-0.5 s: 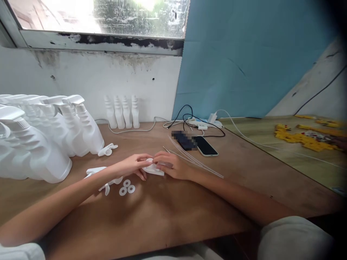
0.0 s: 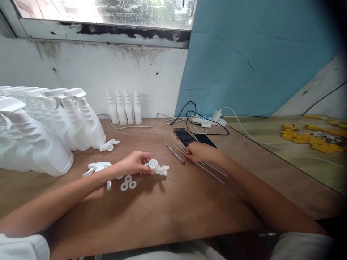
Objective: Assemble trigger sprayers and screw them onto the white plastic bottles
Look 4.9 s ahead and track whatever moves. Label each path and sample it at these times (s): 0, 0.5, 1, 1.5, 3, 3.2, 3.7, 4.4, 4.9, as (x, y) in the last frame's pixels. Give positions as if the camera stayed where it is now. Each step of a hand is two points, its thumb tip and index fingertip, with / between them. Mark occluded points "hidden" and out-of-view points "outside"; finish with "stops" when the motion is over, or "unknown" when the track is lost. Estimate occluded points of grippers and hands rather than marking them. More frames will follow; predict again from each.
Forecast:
white trigger sprayer head: (158, 169) (161, 170) (161, 170) (160, 169) (167, 170) (168, 173) (334, 25) (183, 83) (155, 110)
thin translucent dip tube: (196, 162) (185, 136) (185, 135) (175, 129) (158, 145) (155, 148) (205, 91) (174, 114) hidden
white plastic bottle: (138, 108) (138, 108) (138, 108) (138, 108) (138, 108) (139, 108) (148, 120) (162, 144) (157, 150)
left hand: (155, 174)/(154, 168) (158, 177)/(156, 171) (157, 177)/(156, 171) (157, 176)/(158, 170) (148, 110)/(142, 97) (150, 110)/(143, 102) (146, 128)/(148, 122) (159, 155)/(160, 146) (141, 124)/(141, 123)
right hand: (190, 158)/(195, 158) (187, 134)/(188, 133) (182, 138)/(183, 136) (165, 145)/(165, 142) (166, 157)/(162, 158) (175, 164)/(158, 171) (281, 67)/(264, 63) (179, 106)/(175, 103) (159, 124)/(158, 118)

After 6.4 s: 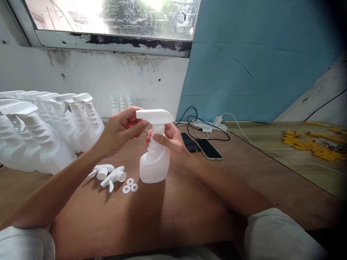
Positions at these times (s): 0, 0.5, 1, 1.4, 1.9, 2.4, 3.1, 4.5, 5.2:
white trigger sprayer head: (156, 118) (156, 119) (156, 120) (159, 119) (164, 120) (199, 104) (47, 109) (51, 110) (51, 110)
white plastic bottle: (155, 159) (155, 160) (155, 161) (158, 161) (161, 161) (156, 148) (69, 145) (74, 146) (74, 146)
white trigger sprayer head: (113, 176) (113, 176) (113, 176) (113, 176) (113, 176) (113, 176) (113, 176) hidden (153, 180)
white ring washer: (134, 187) (134, 187) (134, 187) (134, 187) (134, 187) (134, 187) (134, 187) (134, 187) (153, 171)
left hand: (149, 125)/(149, 120) (148, 125)/(148, 120) (148, 127)/(148, 123) (143, 125)/(143, 115) (135, 116)/(136, 114) (151, 159)/(152, 145) (90, 140)/(67, 155) unknown
right hand: (157, 135)/(155, 126) (157, 135)/(153, 126) (160, 133)/(152, 136) (157, 136)/(149, 133) (156, 138)/(152, 137) (181, 132)/(168, 105) (203, 103)/(195, 90) (137, 191)/(135, 186) (158, 172)/(154, 170)

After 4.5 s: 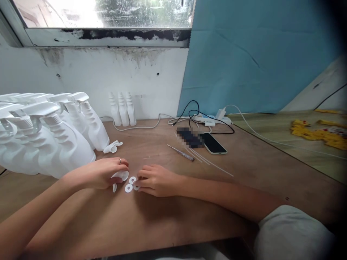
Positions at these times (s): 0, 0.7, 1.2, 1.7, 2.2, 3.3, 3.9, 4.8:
white trigger sprayer head: hidden (154, 179) (151, 180) (151, 181) (151, 180) (151, 180) (151, 181) (167, 175)
white ring washer: (136, 186) (155, 169) (152, 170) (152, 171) hidden hidden hidden hidden
thin translucent dip tube: hidden hidden hidden hidden (194, 154) (180, 129) (169, 141) (171, 136)
right hand: (140, 190)/(137, 185) (160, 170)/(155, 168) (159, 173)/(153, 171) (159, 172)/(153, 171) (163, 163)/(158, 161) (162, 156)/(160, 155) (155, 164)/(155, 169) (162, 159)/(160, 157)

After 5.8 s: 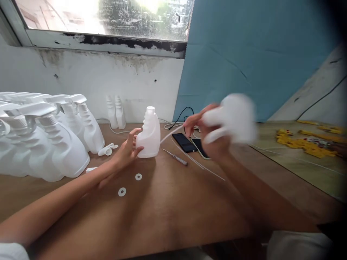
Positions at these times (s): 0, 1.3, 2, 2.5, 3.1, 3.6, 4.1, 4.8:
white trigger sprayer head: hidden (173, 102) (166, 115) (151, 112) (150, 114) stops
white plastic bottle: (149, 135) (156, 150) (153, 153) (147, 154) (146, 156) stops
left hand: (143, 146)/(140, 129) (149, 163)/(149, 153) (157, 145)/(150, 128) (146, 114)/(149, 106) (143, 115)/(140, 114) (143, 117)/(139, 116) stops

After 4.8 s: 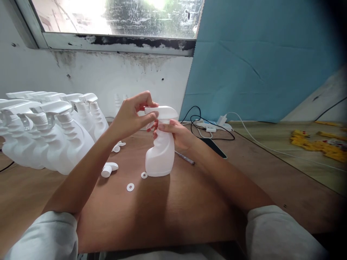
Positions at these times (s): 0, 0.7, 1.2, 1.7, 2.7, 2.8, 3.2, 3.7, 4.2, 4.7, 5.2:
white trigger sprayer head: (163, 113) (162, 115) (162, 115) (171, 112) (170, 112) (171, 112) (171, 112) (164, 108) (140, 100) (118, 100) (104, 98)
white plastic bottle: (160, 153) (160, 155) (160, 155) (167, 149) (167, 149) (167, 149) (167, 149) (164, 144) (141, 130) (125, 131) (113, 130)
white trigger sprayer head: (118, 147) (118, 147) (118, 147) (118, 147) (118, 147) (118, 147) (120, 145) (126, 152) (122, 154) stops
left hand: (154, 115)/(149, 114) (157, 117)/(151, 115) (160, 115)/(154, 114) (139, 145)/(139, 139) (130, 153)/(127, 151) (130, 153)/(127, 150) (131, 155)/(129, 151) (133, 156)/(133, 152) (129, 161)/(134, 155) stops
right hand: (159, 126)/(154, 126) (162, 124)/(152, 129) (161, 130)/(151, 129) (165, 128)/(161, 128) (171, 146)/(173, 139) (171, 147)/(175, 140) (172, 147)/(175, 140) (168, 140)/(170, 131) (145, 126)/(144, 117) (122, 128)/(122, 115) (107, 127)/(110, 114)

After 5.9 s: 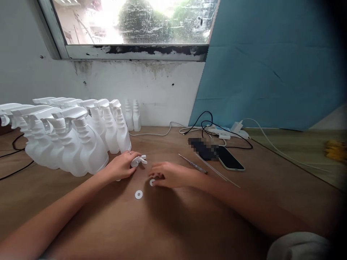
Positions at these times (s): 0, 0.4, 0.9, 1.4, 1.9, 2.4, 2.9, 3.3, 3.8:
white trigger sprayer head: (139, 161) (151, 168) (153, 176) (157, 178) (156, 179) (157, 179) stops
white ring washer: (153, 182) (154, 179) (156, 175) (156, 175) (156, 176) stops
left hand: (136, 166)/(142, 158) (150, 173)/(153, 164) (158, 184)/(159, 170) (157, 183)/(153, 179) (157, 184)/(155, 180) (156, 183)/(156, 182) (157, 183)/(157, 182) (156, 183)/(155, 183) (157, 184)/(158, 181)
right hand: (155, 182)/(150, 179) (161, 181)/(159, 182) (162, 178)/(156, 177) (162, 181)/(157, 177) (162, 182)/(156, 177) (162, 181)/(156, 178) stops

